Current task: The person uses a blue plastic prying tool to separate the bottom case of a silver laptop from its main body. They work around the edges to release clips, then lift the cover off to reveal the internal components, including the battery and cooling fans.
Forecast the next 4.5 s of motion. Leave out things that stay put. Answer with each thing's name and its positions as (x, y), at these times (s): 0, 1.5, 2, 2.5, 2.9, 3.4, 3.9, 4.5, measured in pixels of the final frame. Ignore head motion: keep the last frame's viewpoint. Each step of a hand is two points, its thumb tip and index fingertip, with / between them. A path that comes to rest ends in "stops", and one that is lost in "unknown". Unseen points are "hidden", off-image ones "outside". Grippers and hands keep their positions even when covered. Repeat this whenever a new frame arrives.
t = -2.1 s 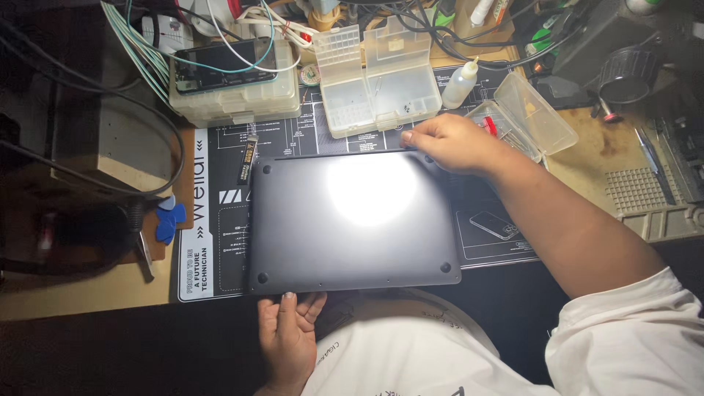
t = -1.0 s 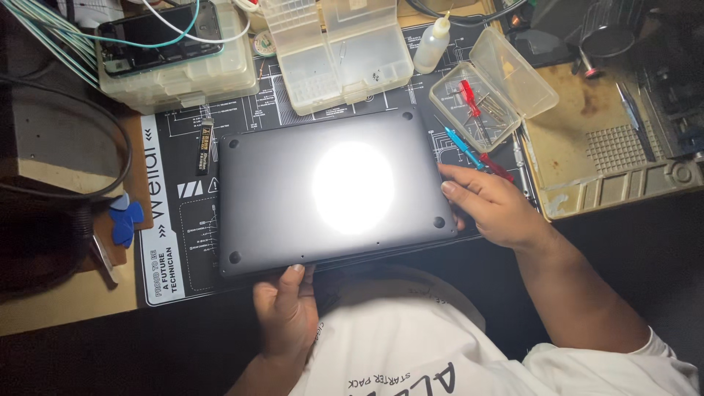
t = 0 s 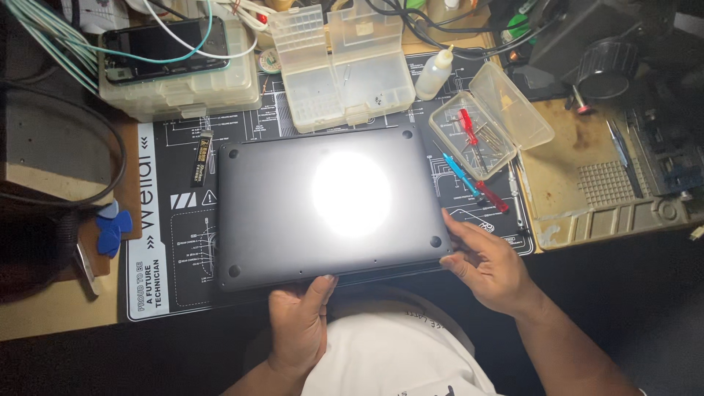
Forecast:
silver laptop: (330, 206) (320, 220) (315, 222) (313, 224) (313, 223) (309, 226) (293, 246) (293, 237)
blue plastic prying pick: hidden hidden hidden hidden hidden hidden (394, 176) (432, 183)
left hand: (332, 276)/(321, 255) (399, 356)/(384, 351) (376, 314)/(383, 310) (391, 306)/(413, 309) (383, 308)/(405, 310) (377, 313)/(403, 324) (348, 343)/(375, 341) (349, 336)/(374, 340)
right hand: (444, 260)/(445, 214) (425, 279)/(433, 307) (416, 293)/(426, 307) (415, 286)/(424, 307) (427, 236)/(425, 259) (425, 239)/(442, 263) (400, 182)/(396, 159) (434, 183)/(446, 178)

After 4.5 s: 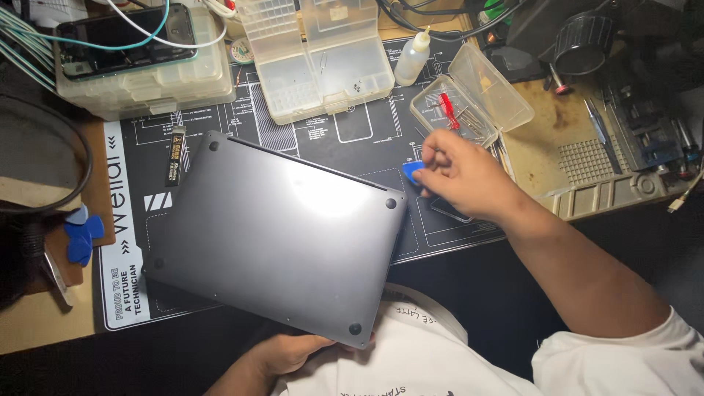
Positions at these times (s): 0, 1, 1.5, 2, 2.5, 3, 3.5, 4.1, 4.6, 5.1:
blue plastic prying pick: (414, 172) (413, 205) (413, 204) (412, 205) (413, 198) (412, 221) (408, 208) (403, 203) stops
left hand: (341, 334)/(367, 336) (347, 326)/(360, 334) (346, 326)/(367, 334) (343, 329)/(358, 343) (344, 329)/(357, 340) (330, 352)/(338, 366) (329, 346)/(345, 354) (328, 343)/(340, 356) (332, 345)/(344, 357) (331, 344)/(348, 353)
right hand: (416, 172)/(428, 165) (410, 200)/(412, 205) (411, 200)/(412, 204) (407, 197)/(409, 200) (411, 200)/(404, 195) (413, 219)/(418, 237) (405, 213)/(414, 223) (404, 209)/(421, 219) stops

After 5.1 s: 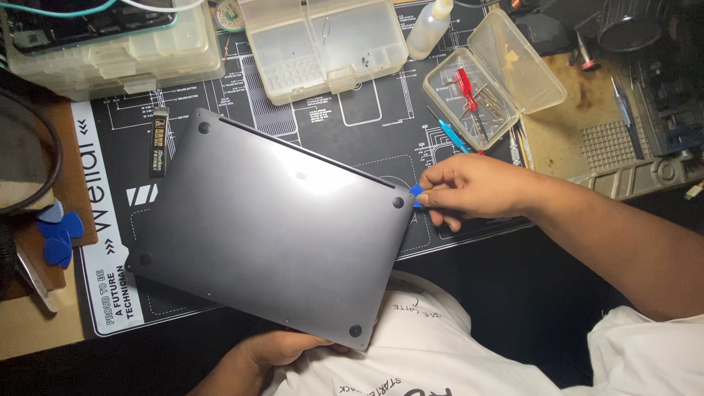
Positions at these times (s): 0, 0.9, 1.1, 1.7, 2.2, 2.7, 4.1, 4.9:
silver laptop: (273, 229) (275, 226) (274, 224) (295, 208) (309, 193) (307, 203) (325, 200) (329, 198)
blue plastic prying pick: (416, 195) (445, 211) (450, 202) (475, 152) (456, 153) stops
left hand: (337, 338)/(355, 346) (343, 334)/(361, 344) (338, 328)/(353, 336) (386, 298)/(405, 313) (411, 269)/(426, 294) (402, 273)/(421, 306) (279, 293)/(185, 242) (286, 303)/(203, 253)
right hand: (418, 201)/(435, 212) (448, 213)/(457, 230) (456, 206)/(460, 222) (489, 154)/(494, 174) (439, 228)/(431, 212) (423, 289)/(450, 264) (460, 228)/(453, 236) (467, 214)/(464, 223)

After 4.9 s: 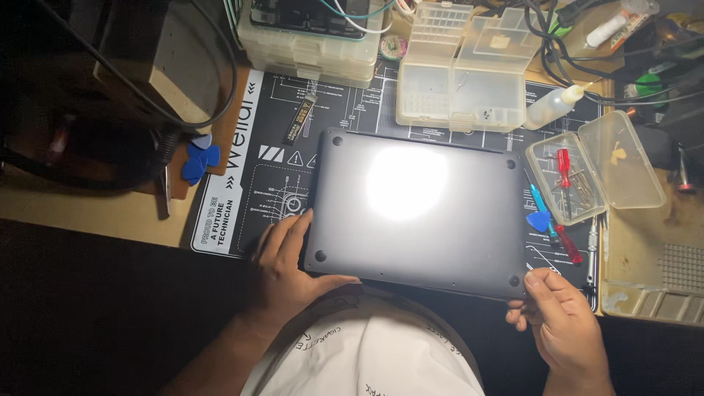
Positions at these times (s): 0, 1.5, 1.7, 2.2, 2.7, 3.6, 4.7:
silver laptop: (416, 213) (405, 208) (408, 210) (409, 210) (407, 203) (404, 198) (395, 194)
metal tweezers: outside outside outside outside (583, 267) (585, 232) (577, 226)
left hand: (357, 283)/(309, 214) (348, 258)/(323, 193) (351, 258)/(327, 193) (350, 263)/(324, 196) (330, 243)/(313, 192) (316, 232)/(304, 191) (306, 226)/(297, 185)
right hand: (531, 278)/(524, 285) (703, 231)/outside outside outside (569, 284)/(570, 276) (569, 252)/(571, 244) (562, 244)/(553, 231)

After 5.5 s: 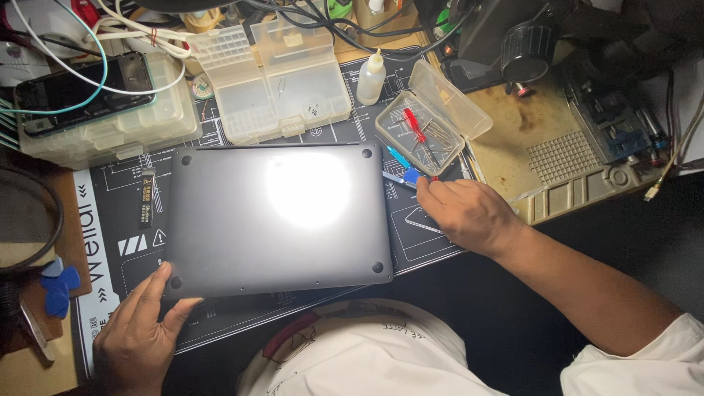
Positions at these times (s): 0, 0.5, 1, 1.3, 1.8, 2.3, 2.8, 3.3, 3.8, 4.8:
metal tweezers: (405, 183) (407, 190) (401, 189) (399, 187) (399, 187) (401, 186) (398, 189) (396, 185) (391, 171) (389, 165)
right hand: (431, 188)/(421, 184) (419, 202)/(428, 196) (409, 191)/(404, 204) (406, 189)/(402, 204) (406, 191)/(407, 197) (409, 192)/(413, 192) (411, 194)/(415, 207) (406, 183)/(401, 198) (398, 177)/(407, 188) (398, 169)/(402, 174)

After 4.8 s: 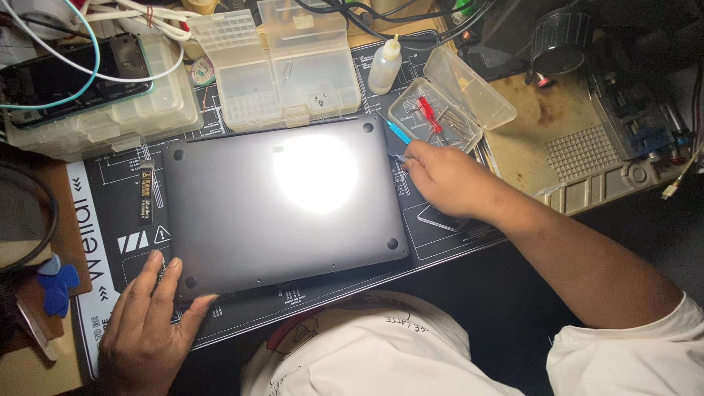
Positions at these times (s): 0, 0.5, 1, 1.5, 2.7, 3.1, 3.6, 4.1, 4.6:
silver laptop: (282, 204) (278, 211) (284, 214) (272, 236) (268, 242) (268, 239) (264, 242) (265, 244) (269, 240)
metal tweezers: (400, 158) (394, 157) (400, 164) (400, 199) (401, 191) (400, 191) (400, 191) hidden hidden
left hand: (211, 293)/(176, 263) (307, 284)/(319, 261) (315, 276)/(333, 259) (299, 311)/(313, 295) (304, 308)/(328, 274) (307, 303)/(328, 275) (302, 307)/(324, 280) (303, 309)/(325, 282) (310, 304)/(329, 280)
right hand: (410, 163)/(414, 167) (399, 162)/(410, 176) (408, 168)/(402, 181) (404, 203)/(401, 216) (403, 197)/(402, 209) (401, 183)/(402, 202) (407, 194)/(404, 210) (398, 188)/(404, 201) (397, 182)/(403, 202)

